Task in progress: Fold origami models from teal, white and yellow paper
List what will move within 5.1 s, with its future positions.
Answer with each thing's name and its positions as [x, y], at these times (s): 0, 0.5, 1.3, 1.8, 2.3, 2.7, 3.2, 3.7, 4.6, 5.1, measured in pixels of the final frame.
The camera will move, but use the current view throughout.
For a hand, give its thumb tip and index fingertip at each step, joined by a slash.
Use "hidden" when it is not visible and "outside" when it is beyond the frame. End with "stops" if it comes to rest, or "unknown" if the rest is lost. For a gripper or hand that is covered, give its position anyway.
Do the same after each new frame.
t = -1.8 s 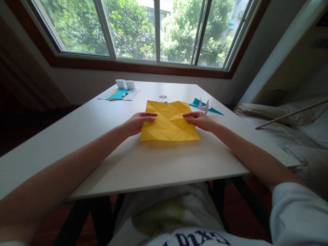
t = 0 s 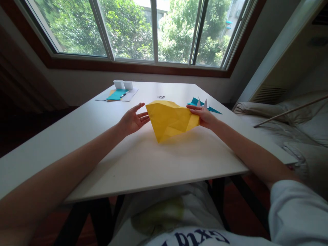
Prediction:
yellow origami paper: [171, 120] [166, 126] [169, 125] [168, 124] [166, 122] [167, 120] [168, 122] [167, 121] [177, 142] [178, 126]
left hand: [145, 105]/[146, 105] [154, 117]/[153, 111] [154, 117]/[154, 112] [153, 116]/[152, 109] [152, 113]/[151, 109] [154, 116]/[153, 108] [155, 117]/[155, 110] [151, 114]/[151, 112] [158, 117]/[158, 115] [159, 115]/[151, 104]
right hand: [190, 110]/[187, 107] [185, 115]/[181, 111] [186, 113]/[184, 110] [185, 116]/[182, 112] [184, 115]/[182, 111] [184, 114]/[183, 110] [184, 114]/[183, 111] [183, 115]/[182, 114] [179, 121]/[172, 118] [179, 119]/[176, 114]

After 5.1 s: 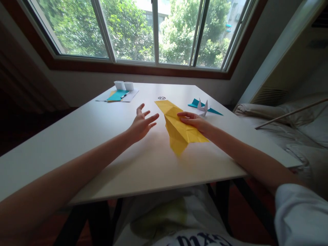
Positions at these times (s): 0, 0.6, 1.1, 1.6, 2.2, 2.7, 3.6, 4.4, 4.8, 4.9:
yellow origami paper: [179, 127] [175, 118] [170, 122] [172, 126] [169, 131] [171, 140] [169, 133] [170, 137] stops
left hand: [160, 116]/[152, 105] [161, 116]/[160, 108] [159, 118]/[158, 112] [165, 123]/[162, 121] [163, 127]/[165, 121] [165, 140]/[171, 134] [163, 135]/[160, 139] [169, 140]/[169, 129] [163, 142]/[161, 129] [162, 139]/[161, 129]
right hand: [181, 120]/[177, 115] [186, 112]/[185, 109] [184, 116]/[182, 111] [181, 116]/[180, 116] [175, 128]/[173, 124] [174, 138]/[171, 133] [175, 133]/[174, 134] [171, 139]/[169, 128] stops

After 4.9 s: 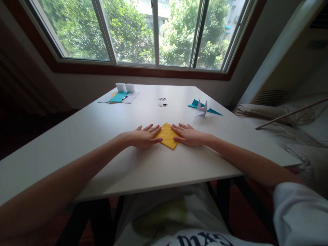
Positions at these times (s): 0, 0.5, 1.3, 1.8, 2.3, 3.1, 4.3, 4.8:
left hand: [162, 139]/[162, 129] [162, 135]/[161, 127] [159, 134]/[158, 136] [158, 135]/[158, 139] [170, 141]/[169, 141] [160, 133]/[154, 131] [161, 144]/[165, 141] [160, 145]/[165, 141]
right hand: [172, 137]/[169, 127] [176, 134]/[175, 125] [178, 134]/[178, 133] [177, 136]/[180, 138] [172, 141]/[170, 137] [175, 139]/[180, 136] [175, 138]/[170, 136] [175, 143]/[171, 144]

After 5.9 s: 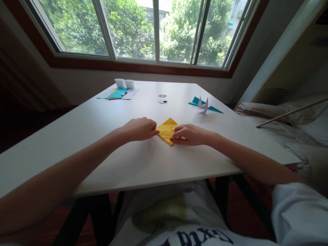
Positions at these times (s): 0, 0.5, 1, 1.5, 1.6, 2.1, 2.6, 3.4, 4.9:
yellow origami paper: [168, 131] [168, 131] [167, 131] [167, 129] [167, 127] [170, 116] [169, 131] [169, 127] [171, 128]
left hand: [159, 133]/[152, 135] [159, 130]/[153, 129] [160, 132]/[157, 130] [162, 132]/[158, 132] [162, 132]/[159, 130] [160, 120]/[157, 119] [157, 133]/[156, 133] [161, 131]/[165, 120] [164, 136]/[173, 135]
right hand: [175, 141]/[171, 142] [175, 141]/[172, 142] [174, 141]/[171, 143] [174, 142]/[171, 143] [173, 139]/[171, 139] [177, 122]/[179, 118] [180, 134]/[177, 132] [178, 130]/[175, 128] [174, 132]/[173, 129]

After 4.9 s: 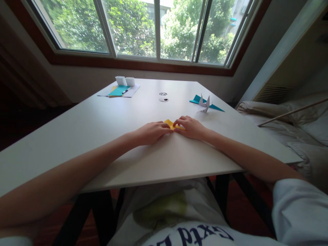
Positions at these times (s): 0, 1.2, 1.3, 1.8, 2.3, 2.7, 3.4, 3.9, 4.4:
yellow origami paper: [172, 126] [171, 126] [171, 126] [171, 126] [167, 126] [166, 126] [169, 126] [166, 125] [166, 118]
left hand: [164, 134]/[174, 133] [164, 134]/[173, 134] [164, 134]/[173, 133] [165, 134]/[173, 133] [156, 133]/[157, 135] [152, 131]/[149, 134] [164, 131]/[163, 131] [161, 126]/[163, 126] [163, 117]/[163, 120]

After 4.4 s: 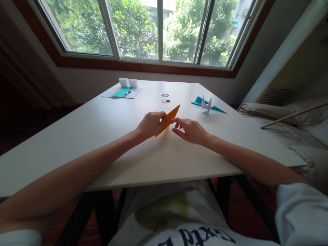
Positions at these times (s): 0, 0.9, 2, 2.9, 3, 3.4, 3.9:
yellow origami paper: [169, 120] [174, 127] [174, 120] [174, 124] [174, 124] [173, 131] [173, 131]
left hand: [165, 118]/[165, 122] [168, 123]/[167, 126] [168, 121]/[169, 119] [165, 121]/[169, 121] [167, 123]/[169, 122] [165, 129]/[169, 129] [166, 131]/[169, 131]
right hand: [173, 130]/[171, 124] [176, 127]/[178, 131] [180, 120]/[179, 110] [180, 118]/[179, 121] [179, 121]/[178, 122] [179, 128]/[176, 127] [179, 129]/[176, 130]

